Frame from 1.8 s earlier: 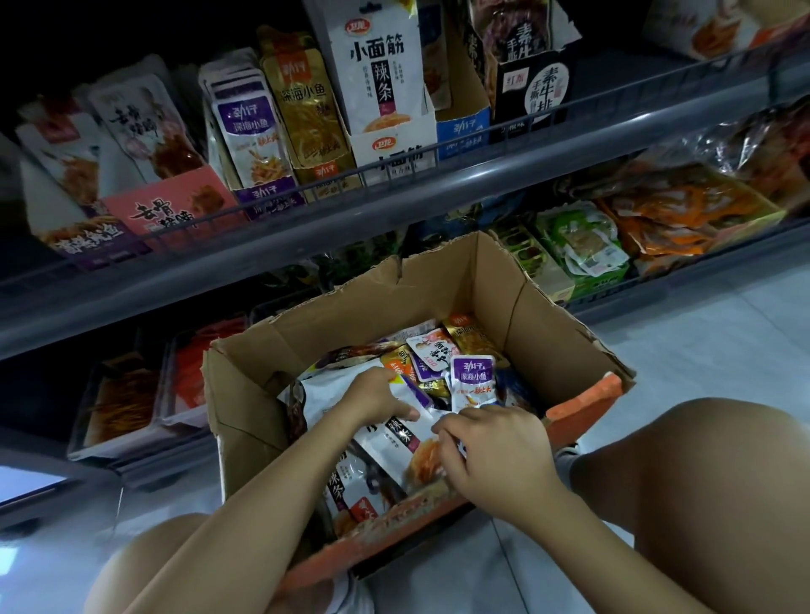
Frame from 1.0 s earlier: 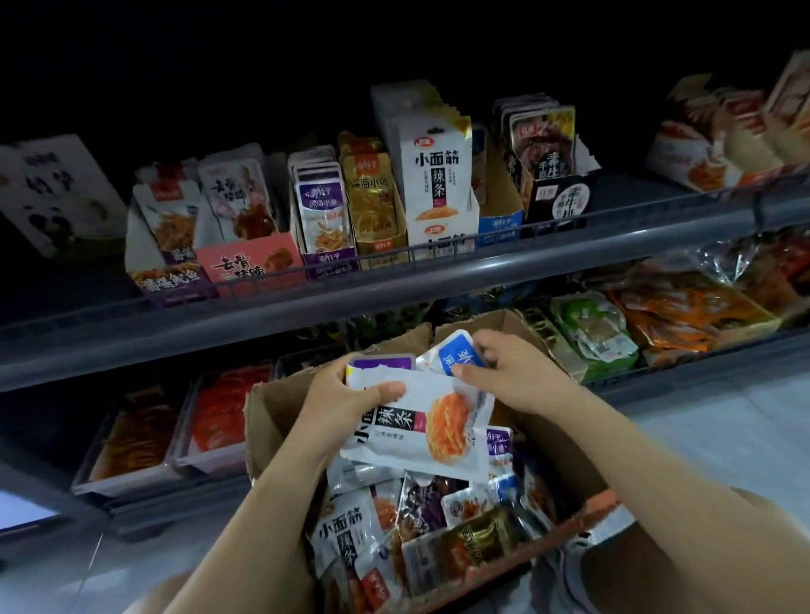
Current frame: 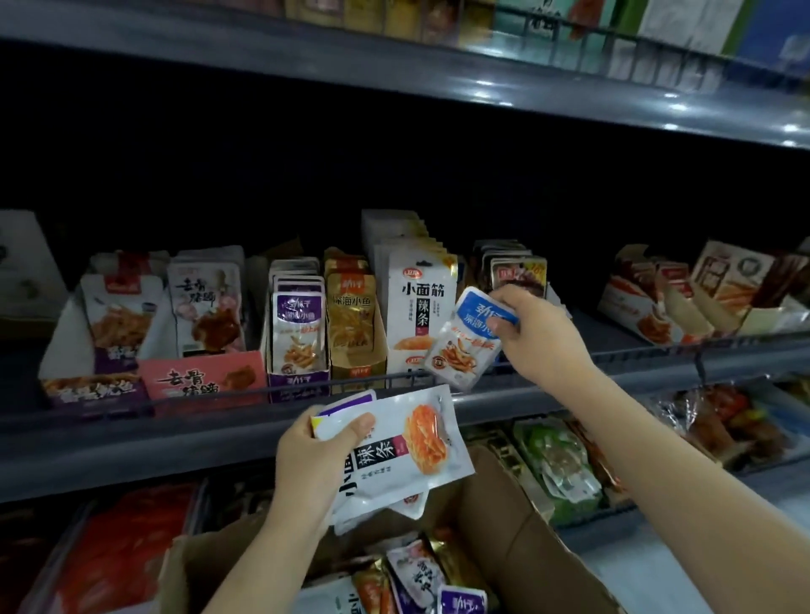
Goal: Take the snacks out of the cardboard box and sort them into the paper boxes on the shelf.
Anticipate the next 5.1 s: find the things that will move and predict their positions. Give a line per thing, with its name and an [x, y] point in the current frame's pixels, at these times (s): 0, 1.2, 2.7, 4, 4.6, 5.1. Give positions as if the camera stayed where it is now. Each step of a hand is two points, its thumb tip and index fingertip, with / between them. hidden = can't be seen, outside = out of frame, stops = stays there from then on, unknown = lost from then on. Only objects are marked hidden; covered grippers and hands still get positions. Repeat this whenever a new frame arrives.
white spicy gluten strip packet with yellow corner: [395, 449] [432, 415] [472, 416] [360, 482] [316, 473] [330, 485]
blue and white fish snack packet: [470, 339] [463, 289] stops
blue and white fish snack packet: hidden hidden hidden [403, 554] [436, 495] [443, 486]
purple and white fish snack packet: [351, 408] [388, 378] [434, 363] [320, 476] [422, 448] [421, 441]
left hand: [372, 418]/[357, 412] [413, 385]/[397, 379] [453, 384]/[441, 366] [330, 482]/[339, 488] [288, 459]/[299, 464] [310, 464]/[310, 464]
right hand: [489, 312]/[484, 297] [459, 270]/[459, 265] [468, 324]/[454, 324] [444, 467]/[386, 487] [451, 491]/[448, 462] [459, 487]/[453, 468]

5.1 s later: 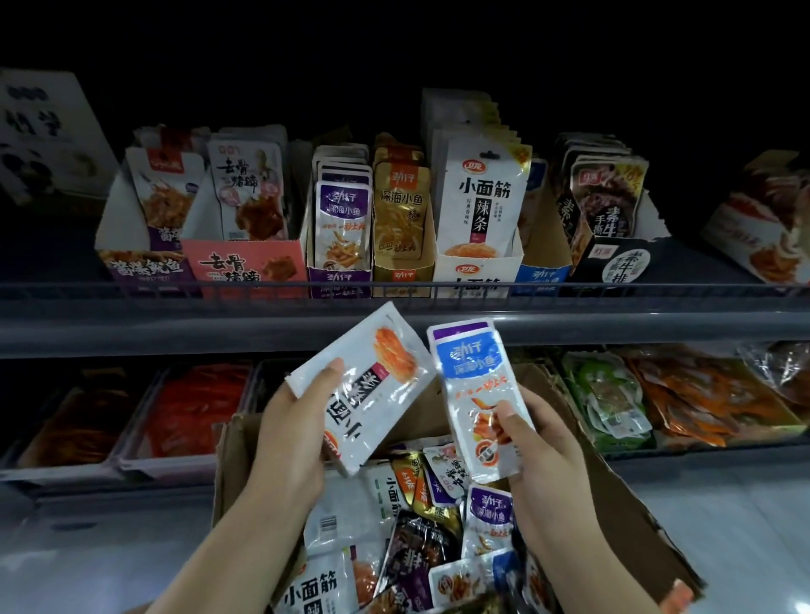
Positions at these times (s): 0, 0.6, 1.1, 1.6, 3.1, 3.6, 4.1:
white spicy gluten strip packet with yellow corner: [363, 384] [385, 410] [378, 404] [396, 394] [451, 316] stops
blue and white fish snack packet: [481, 403] [441, 409] [446, 417] [475, 409] [541, 204] [529, 212] [532, 201]
purple and white fish snack packet: [463, 354] [420, 372] [421, 390] [431, 391] [448, 322] stops
left hand: [345, 361]/[345, 362] [410, 400]/[415, 379] [423, 407]/[417, 387] [441, 413]/[438, 385] [443, 324]/[438, 303] stops
right hand: [499, 406]/[495, 387] [456, 413]/[459, 382] [441, 417]/[448, 400] [474, 401]/[476, 387] [550, 176]/[551, 171] [537, 164]/[531, 161] [543, 153]/[537, 144]

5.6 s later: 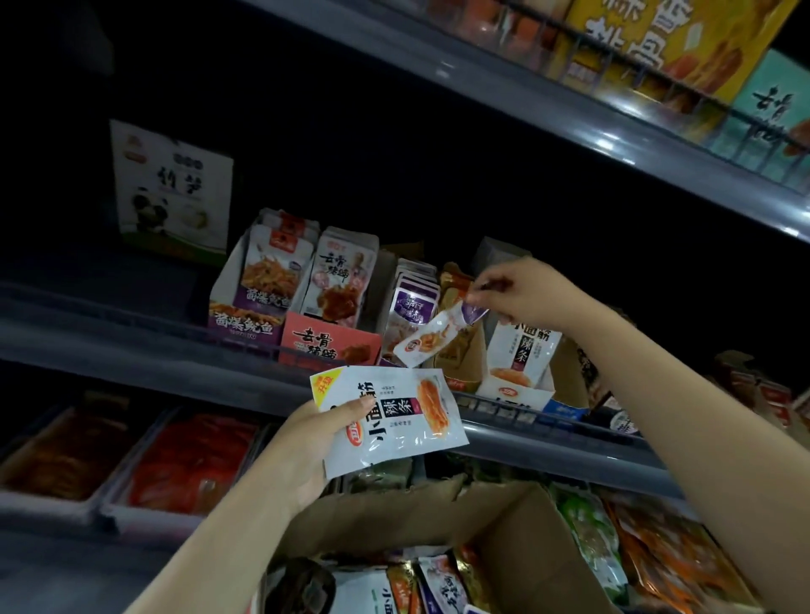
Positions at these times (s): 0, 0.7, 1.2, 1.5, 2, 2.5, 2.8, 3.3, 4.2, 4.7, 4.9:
white spicy gluten strip packet with yellow corner: [389, 413] [380, 405] [385, 405] [406, 418] [445, 457] [538, 319] [552, 308] [532, 345] stops
purple and white fish snack packet: [439, 332] [412, 329] stops
left hand: [376, 400]/[382, 393] [365, 392]/[369, 385] [369, 392]/[373, 384] [388, 397]/[394, 396] [430, 457]/[431, 446] [531, 310]/[533, 310] [552, 293]/[543, 302] [518, 348]/[499, 317] outside/[395, 559] outside outside
right hand: [467, 294]/[468, 292] [401, 297]/[408, 286] [409, 317]/[403, 316] [406, 413]/[400, 361] [463, 441]/[472, 446] [545, 418]/[553, 390] [529, 416]/[553, 376] [532, 443]/[552, 397] outside/[568, 562] outside/[554, 585] outside/[536, 596]

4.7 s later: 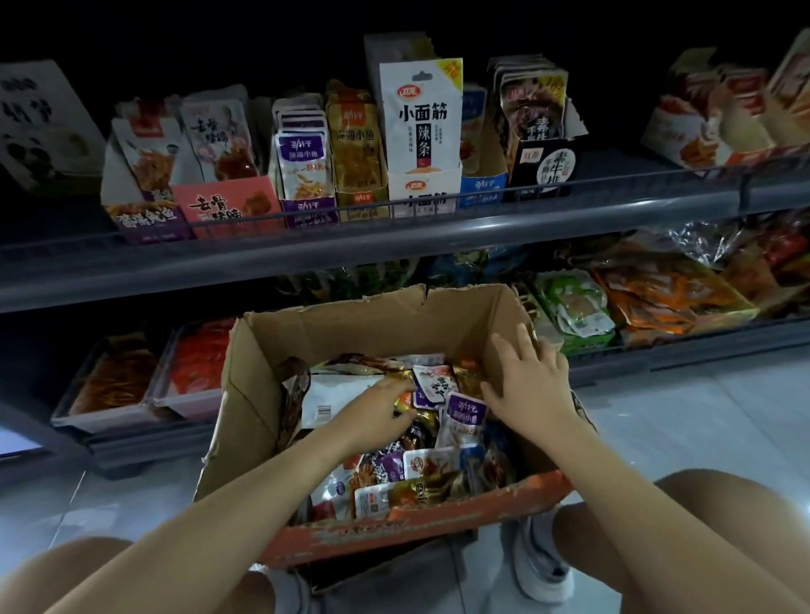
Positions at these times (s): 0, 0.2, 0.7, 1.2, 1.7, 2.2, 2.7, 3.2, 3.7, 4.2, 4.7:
pink and white pork trotter packet: [435, 382] [435, 382] [435, 382] [435, 382] [440, 381] [427, 353] [410, 370] [421, 341] [392, 322] [356, 248] [223, 91]
purple and white fish snack packet: [423, 395] [423, 395] [423, 395] [423, 395] [407, 373] [388, 346] [375, 376] [382, 338] [357, 318] [277, 255] [204, 244]
gold fish snack packets: [405, 384] [405, 384] [405, 384] [405, 384] [399, 381] [391, 379] [366, 384] [354, 330] [324, 309] [221, 259] [145, 250]
left hand: [416, 408]/[417, 381] [415, 413]/[414, 392] [417, 435]/[413, 412] [416, 391]/[395, 380] [451, 374]/[427, 382] [407, 352]/[407, 351] [389, 359]/[385, 350] [357, 334]/[368, 321] [356, 326]/[360, 304] [266, 266]/[261, 242] [191, 251]/[177, 231]
right hand: [480, 378]/[497, 328] [477, 379]/[484, 341] [460, 400]/[460, 385] [466, 409]/[469, 393] [469, 398]/[469, 384] [467, 392]/[463, 373] [396, 389]/[420, 359] [403, 335]/[405, 326] [371, 309]/[398, 295] [340, 233]/[355, 210] [218, 82]/[234, 48]

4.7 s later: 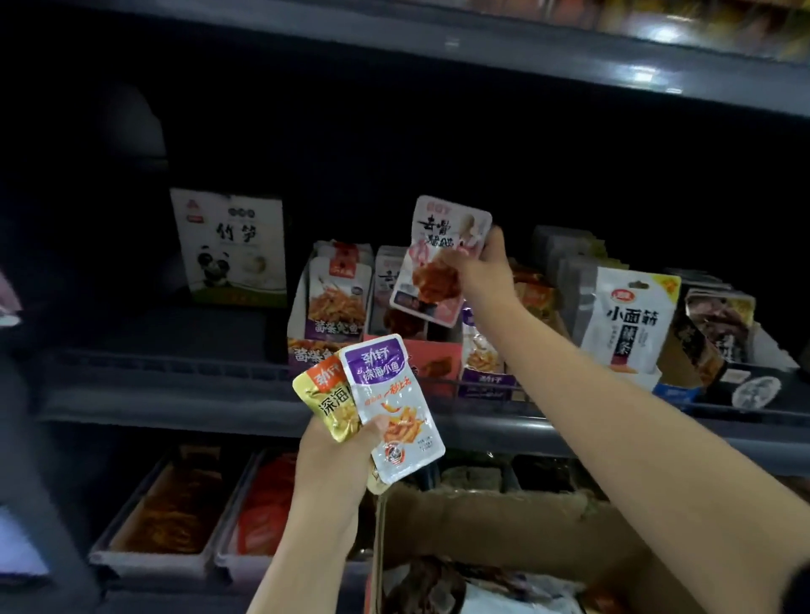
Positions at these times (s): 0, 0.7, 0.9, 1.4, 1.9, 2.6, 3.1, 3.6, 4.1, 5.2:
pink and white pork trotter packet: [440, 260] [407, 299] [402, 300] stops
purple and white fish snack packet: [392, 408] [392, 392] [390, 395] [400, 398] [503, 418] [490, 326] [485, 335] stops
gold fish snack packets: [335, 405] [334, 392] [332, 394] [344, 395] [441, 419] [447, 418] [444, 412] [467, 415] [497, 438] [562, 366]
left hand: [386, 418]/[378, 392] [385, 402]/[377, 385] [384, 404]/[376, 387] [394, 407]/[385, 390] [486, 422]/[479, 403] [453, 401]/[449, 390] [453, 392]/[449, 381] [475, 403]/[468, 388] [517, 433]/[500, 404] [553, 371]/[555, 347]
right hand: [445, 255]/[464, 229] [419, 291]/[427, 281] [409, 292]/[421, 279] [422, 291]/[435, 273] [494, 393]/[501, 369] [489, 318]/[490, 294] [489, 330]/[494, 306] [482, 332]/[474, 336] [509, 372]/[495, 386] [597, 401]/[589, 357]

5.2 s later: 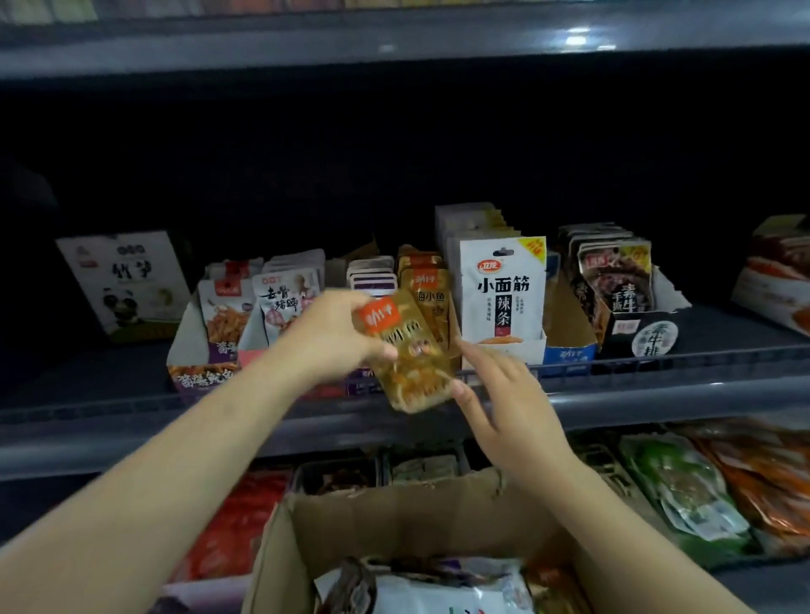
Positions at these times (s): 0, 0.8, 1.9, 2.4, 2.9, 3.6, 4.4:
gold fish snack packets: [408, 351] [427, 308] [435, 320] stops
left hand: [401, 357]/[395, 333] [429, 302]/[424, 268] [484, 593]/[483, 554] outside/[450, 609] outside/[441, 582] outside [456, 553]/[434, 526]
right hand: [445, 380]/[451, 336] [444, 404]/[443, 359] outside outside outside outside outside

